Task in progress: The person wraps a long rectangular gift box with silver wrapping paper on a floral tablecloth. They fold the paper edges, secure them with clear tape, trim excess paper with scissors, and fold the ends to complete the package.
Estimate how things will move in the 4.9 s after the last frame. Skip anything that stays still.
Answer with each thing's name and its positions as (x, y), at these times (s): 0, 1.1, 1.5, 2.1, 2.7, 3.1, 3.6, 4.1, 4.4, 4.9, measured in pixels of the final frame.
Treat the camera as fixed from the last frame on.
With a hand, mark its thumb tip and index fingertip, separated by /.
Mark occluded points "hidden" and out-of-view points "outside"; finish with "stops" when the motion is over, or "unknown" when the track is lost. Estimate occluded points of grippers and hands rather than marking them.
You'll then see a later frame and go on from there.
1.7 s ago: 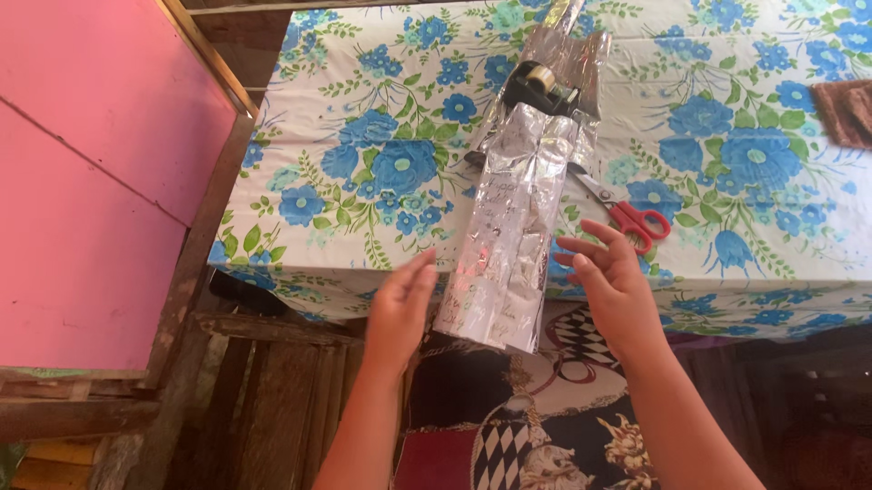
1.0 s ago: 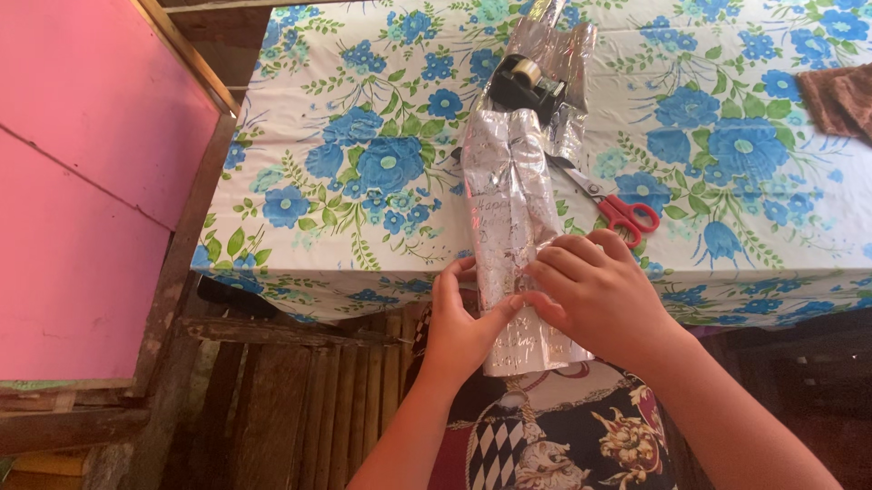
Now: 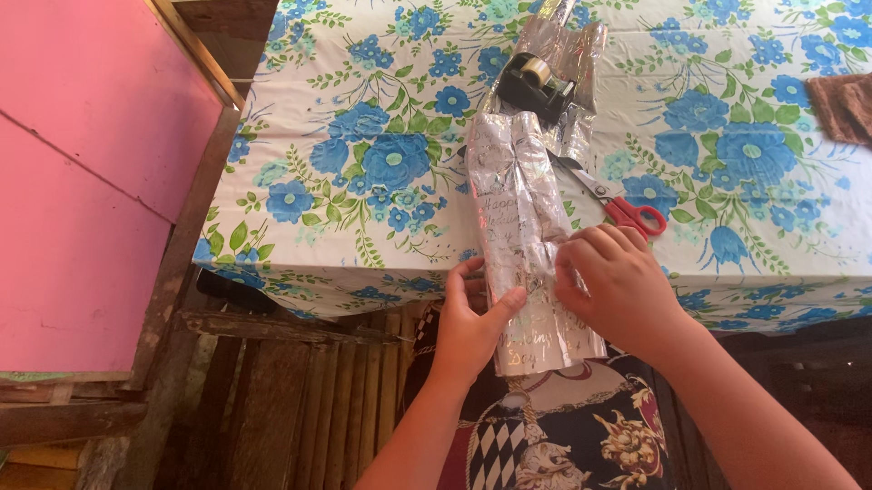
silver wrapping paper sheet: (525, 242) (531, 243) (526, 238) (533, 246) (529, 244) (530, 243) (537, 248) (540, 241) (545, 247) (544, 253)
left hand: (520, 293)/(482, 262) (537, 305)/(554, 282) (537, 306)/(556, 287) (544, 299)/(556, 280) (546, 298)/(564, 278) (546, 295)/(566, 263) (551, 298)/(570, 242) (551, 297)/(565, 246) (553, 245)/(548, 201) (547, 233)/(536, 187)
right hand: (563, 268)/(567, 258) (581, 310)/(572, 285) (586, 327)/(564, 303) (586, 289)/(616, 272) (576, 217)/(589, 221) (571, 236)/(567, 231) (558, 214)/(566, 195) (575, 160)/(590, 168) (547, 176)/(552, 161) (586, 142)/(601, 125)

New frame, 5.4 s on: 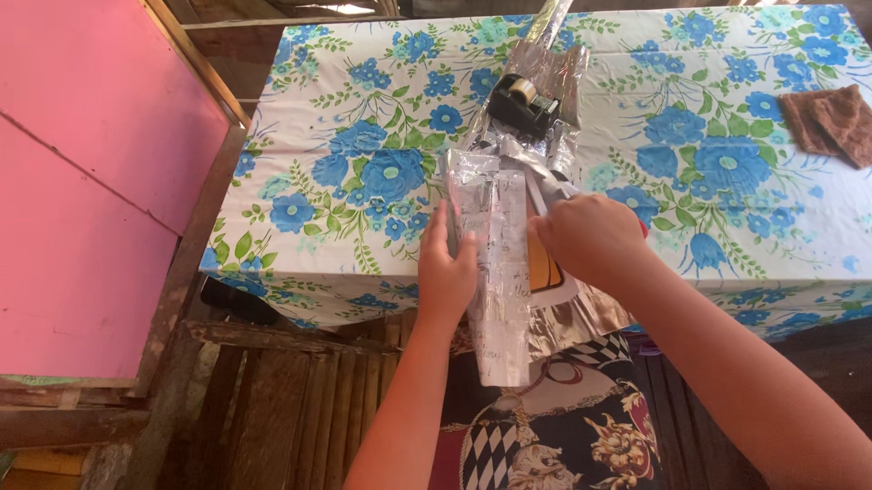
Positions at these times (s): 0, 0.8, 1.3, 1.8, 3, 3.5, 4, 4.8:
silver wrapping paper sheet: (511, 265) (529, 259) (530, 255) (546, 280) (526, 258) (526, 256) (537, 247) (530, 238)
long white and orange gift box: (542, 252) (556, 248) (564, 254) (573, 260) (547, 240) (536, 228) (547, 228) hidden
left hand: (470, 233)/(441, 200) (499, 232)/(449, 200) (483, 266)/(457, 234) (517, 215)/(451, 150) (492, 243)/(466, 198) (518, 268)/(495, 238) (522, 266)/(526, 226) (551, 242)/(548, 192)
right hand: (537, 223)/(566, 236) (574, 220)/(569, 196) (526, 277)/(551, 202) (531, 189)/(526, 146) (547, 230)/(556, 221) (542, 233)/(550, 219) (578, 187)/(608, 156) (582, 164)/(576, 166)

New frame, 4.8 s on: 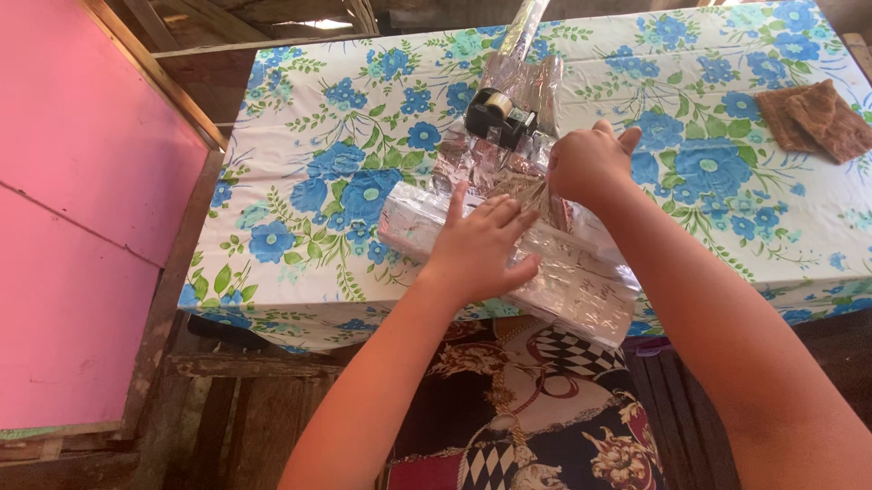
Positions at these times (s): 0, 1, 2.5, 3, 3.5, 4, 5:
silver wrapping paper sheet: (515, 252) (532, 252) (524, 244) (524, 245) (528, 238) (528, 257) (523, 248)
long white and orange gift box: hidden (550, 232) (527, 224) (535, 221) (533, 223) (527, 219) hidden
left hand: (534, 258)/(528, 206) (559, 252)/(547, 216) (551, 279)/(552, 237) (552, 279)/(549, 243) (553, 281)/(546, 237) (568, 296)/(545, 241) (569, 295)/(527, 235)
right hand: (563, 174)/(558, 175) (542, 199)/(568, 146) (541, 169)/(543, 167) (538, 174)/(567, 140) (580, 174)/(584, 168) (561, 234)/(554, 229) (570, 256)/(559, 262)

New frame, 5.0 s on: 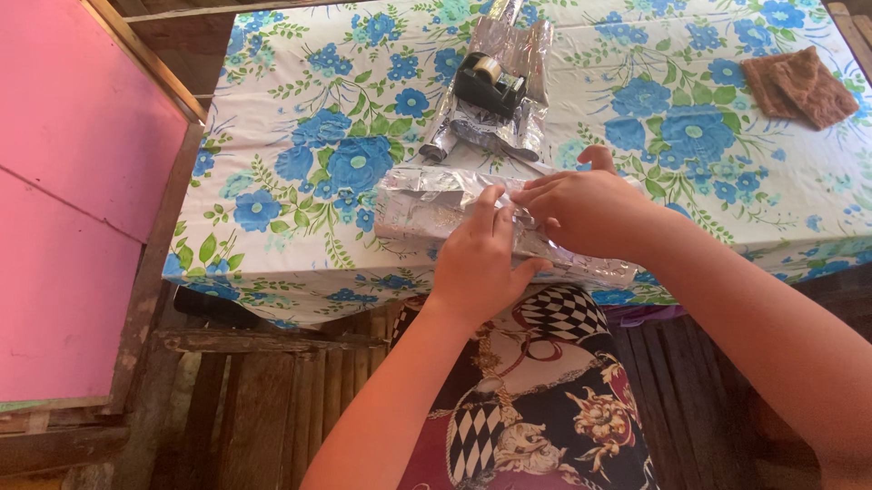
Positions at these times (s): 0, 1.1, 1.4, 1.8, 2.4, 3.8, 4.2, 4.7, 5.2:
left hand: (549, 264)/(508, 207) (545, 271)/(520, 201) (545, 271)/(523, 203) (541, 271)/(521, 202) (543, 270)/(527, 202) (533, 260)/(531, 200) stops
right hand: (550, 227)/(539, 234) (626, 239)/(620, 233) (623, 229)/(625, 227) (623, 196)/(623, 184) (623, 219)/(623, 202) (562, 234)/(549, 224) (557, 216)/(556, 211) (553, 248)/(548, 224) (555, 279)/(541, 244)

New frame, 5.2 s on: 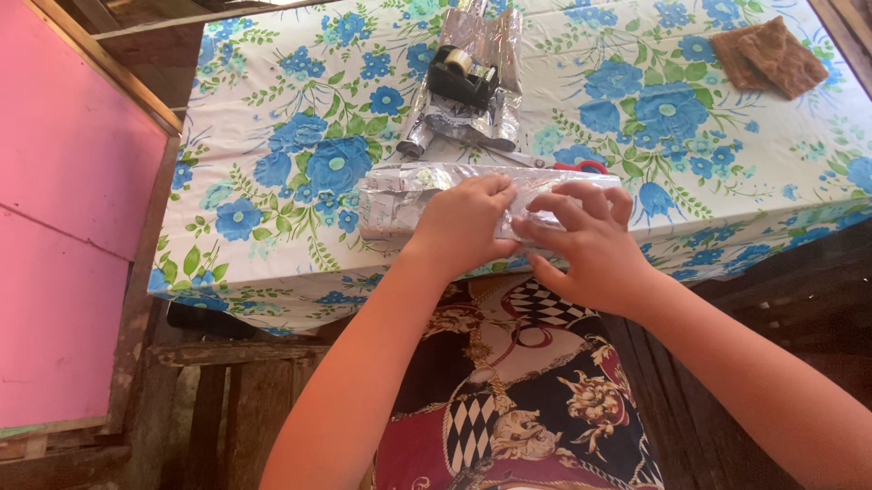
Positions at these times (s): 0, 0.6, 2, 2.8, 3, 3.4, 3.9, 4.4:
left hand: (514, 247)/(510, 187) (514, 250)/(518, 199) (546, 245)/(569, 219) (543, 242)/(573, 218) (545, 245)/(564, 198) stops
right hand: (537, 263)/(520, 229) (575, 213)/(546, 195) (624, 191)/(623, 191) (603, 192)/(607, 191) (614, 203)/(608, 197) (626, 220)/(638, 209) (599, 192)/(592, 203) (586, 204)/(583, 203)

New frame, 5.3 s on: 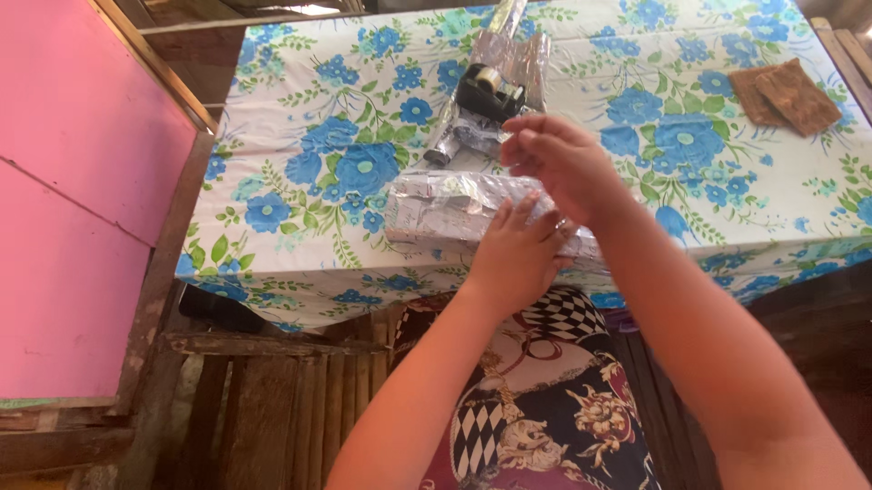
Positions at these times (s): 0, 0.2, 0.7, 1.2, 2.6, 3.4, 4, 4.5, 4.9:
left hand: (564, 261)/(571, 221) (569, 263)/(566, 238) (388, 202)/(373, 179) (377, 201)/(379, 192) (394, 192)/(383, 201) (388, 203)/(383, 205) (384, 209)/(380, 213) (380, 210)/(377, 210) (378, 202)/(376, 201)
right hand: (530, 138)/(514, 129) (517, 152)/(502, 148) (508, 181)/(490, 163) (510, 184)/(490, 168) (509, 185)/(488, 174) (492, 206)/(461, 195) (443, 240)/(430, 190) (438, 274)/(416, 205) (452, 266)/(432, 183)

